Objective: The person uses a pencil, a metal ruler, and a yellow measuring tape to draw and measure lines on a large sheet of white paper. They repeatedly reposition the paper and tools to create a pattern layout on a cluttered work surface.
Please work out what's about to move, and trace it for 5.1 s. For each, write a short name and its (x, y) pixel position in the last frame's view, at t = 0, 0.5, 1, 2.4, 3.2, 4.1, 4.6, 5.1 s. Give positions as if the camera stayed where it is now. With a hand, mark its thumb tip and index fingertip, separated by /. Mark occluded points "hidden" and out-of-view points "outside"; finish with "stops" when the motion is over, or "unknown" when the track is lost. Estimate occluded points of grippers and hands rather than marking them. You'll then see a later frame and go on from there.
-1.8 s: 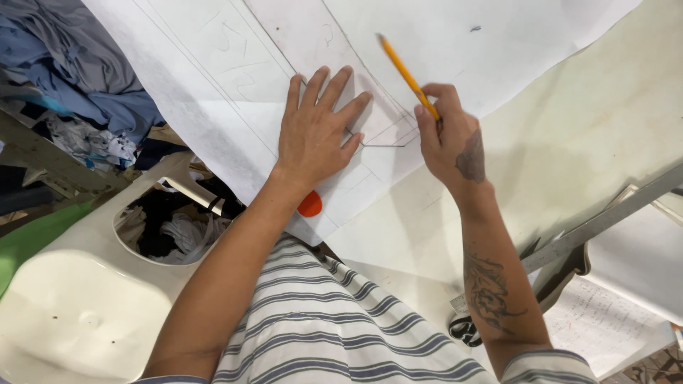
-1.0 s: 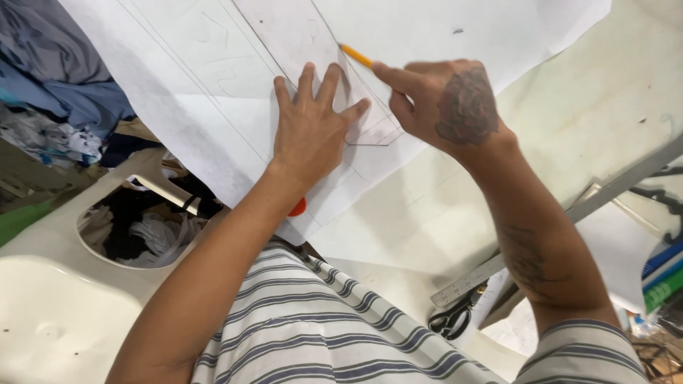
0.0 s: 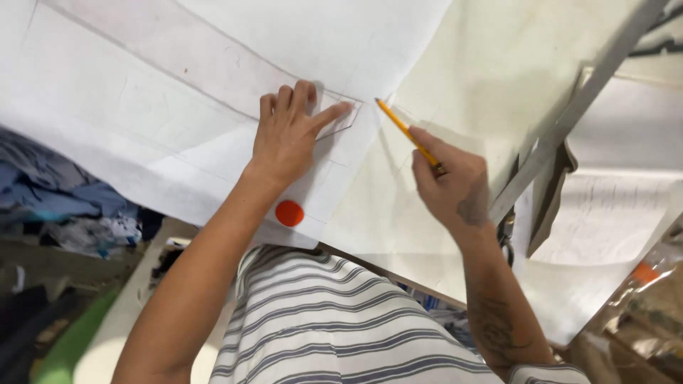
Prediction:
yellow pencil: (410, 135) (376, 138) (357, 195) (224, 210) (251, 149) (444, 196) (336, 205) (294, 209)
pale pink curved collar pattern piece: (165, 45) (165, 45) (165, 45) (165, 45) (165, 45) (165, 45) outside (223, 1)
round orange disc: (289, 212) (289, 212) (289, 212) (289, 212) (289, 212) (289, 212) (289, 212) (298, 230)
left hand: (301, 129)/(341, 106) (303, 127)/(347, 104) (301, 128)/(347, 103) (304, 120)/(348, 106) (300, 104)/(351, 105) (275, 105)/(339, 95) (232, 85)/(274, 35) (277, 60)/(322, 21)
right hand: (420, 155)/(410, 131) (386, 160)/(380, 135) (372, 209)/(355, 189) (232, 228)/(220, 201) (254, 150)/(247, 143) (440, 226)/(449, 210) (320, 215)/(318, 203) (278, 225)/(298, 221)

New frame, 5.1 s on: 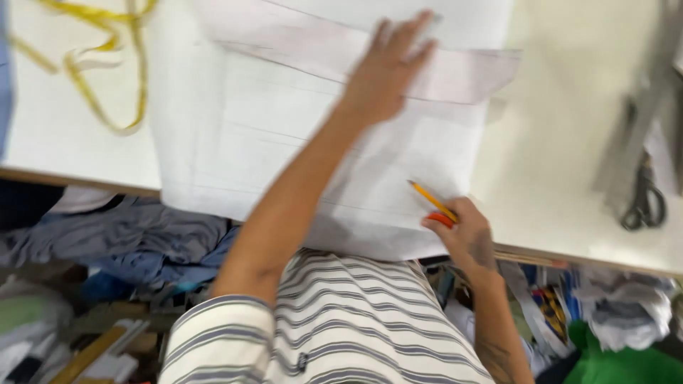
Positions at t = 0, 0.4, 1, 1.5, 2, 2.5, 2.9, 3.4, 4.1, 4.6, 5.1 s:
yellow pencil: (433, 202) (550, 115) (422, 113) (420, 115) (423, 113) (424, 115) (423, 116) (458, 95) (474, 97) (465, 99) (467, 99)
pale pink curved collar pattern piece: (357, 59) (336, 82) (326, 115) (329, 126) (325, 124) (328, 125) (324, 126) (328, 126) (329, 121) (321, 121) (323, 122)
large white paper sheet: (326, 91) (315, 99) (334, 105) (322, 99) stops
round orange disc: (440, 220) (522, 148) (519, 93) stops
left hand: (394, 87)/(430, 43) (377, 173)/(361, 132) (379, 256)/(377, 235) (289, 172)/(271, 160) (264, 136)/(226, 124) (265, 128)/(228, 124) (284, 128)/(236, 116) (289, 126)/(243, 112) (289, 129)/(234, 113) (280, 128)/(233, 118) (281, 127)/(235, 115)
right hand: (424, 219)/(439, 211) (516, 141)/(525, 140) (402, 159)/(426, 115) (419, 140)/(415, 132) (423, 128)/(411, 118) (421, 127)/(411, 119) (420, 127)/(410, 119) (444, 123)/(452, 115) (437, 134)/(472, 113) (429, 135)/(466, 115) (429, 133)/(468, 113)

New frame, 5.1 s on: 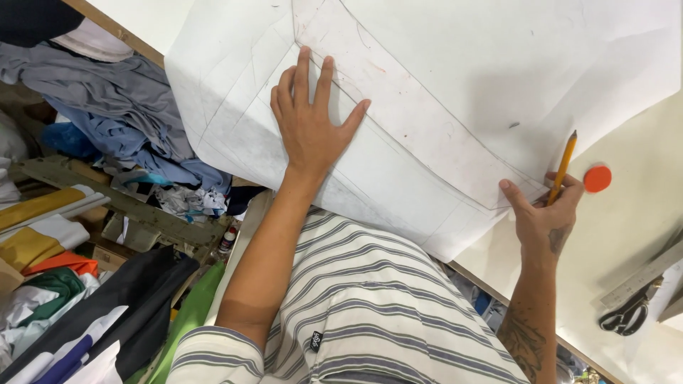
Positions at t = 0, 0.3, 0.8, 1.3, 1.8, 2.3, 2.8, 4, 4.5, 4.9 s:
yellow pencil: (562, 169) (555, 169) (546, 167) outside outside outside hidden outside outside outside
left hand: (367, 97)/(330, 59) (380, 104)/(329, 58) (379, 107)/(334, 35) (346, 78)/(325, 12) (351, 85)/(325, 23) (350, 82)/(319, 17) (343, 78)/(318, 12) (346, 72)/(319, 10) stops
right hand: (505, 181)/(551, 180) (503, 181)/(548, 181) (516, 180)/(545, 173) outside outside/(269, 14) outside/(271, 5) outside outside outside outside

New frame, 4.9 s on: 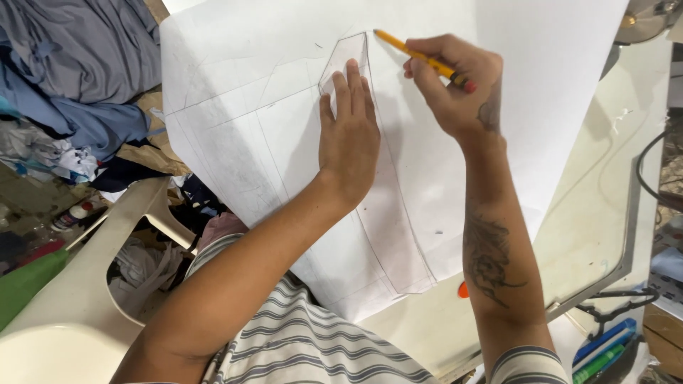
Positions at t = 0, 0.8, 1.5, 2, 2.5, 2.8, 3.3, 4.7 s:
yellow pencil: (425, 60) (442, 175) (413, 146) (381, 120) (374, 127) (360, 138) (334, 158) (377, 278)
left hand: (356, 135)/(361, 77) (355, 150)/(366, 79) (377, 179)/(367, 73) (370, 180)/(352, 77) (335, 105)/(354, 100) (306, 102)/(309, 113) (337, 136)/(343, 125) (365, 259)/(383, 243)
right hand: (419, 57)/(408, 49) (437, 174)/(428, 170) (399, 169)/(400, 162) (371, 158)/(372, 130) (358, 164)/(367, 128) (356, 162)/(355, 115) (355, 163)/(351, 123) (359, 156)/(367, 149)

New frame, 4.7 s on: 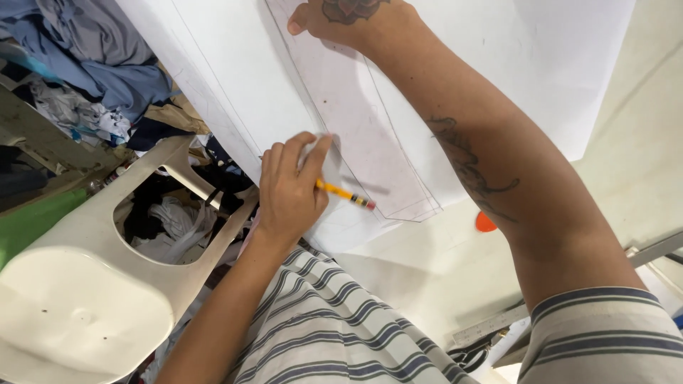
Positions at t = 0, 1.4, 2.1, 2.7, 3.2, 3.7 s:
yellow pencil: (327, 187) (291, 102) (335, 195) (302, 99) (296, 99) (437, 65)
left hand: (311, 163)/(328, 138) (304, 88)/(292, 54) (342, 165)/(346, 141) (365, 133)/(319, 56) (359, 133)/(323, 49) (357, 129)/(335, 62)
right hand: (293, 24)/(315, 24) (338, 121)/(288, 6) (342, 120)/(289, 8) (339, 100)/(287, 6) (331, 101)/(334, 93) (463, 73)/(453, 58)

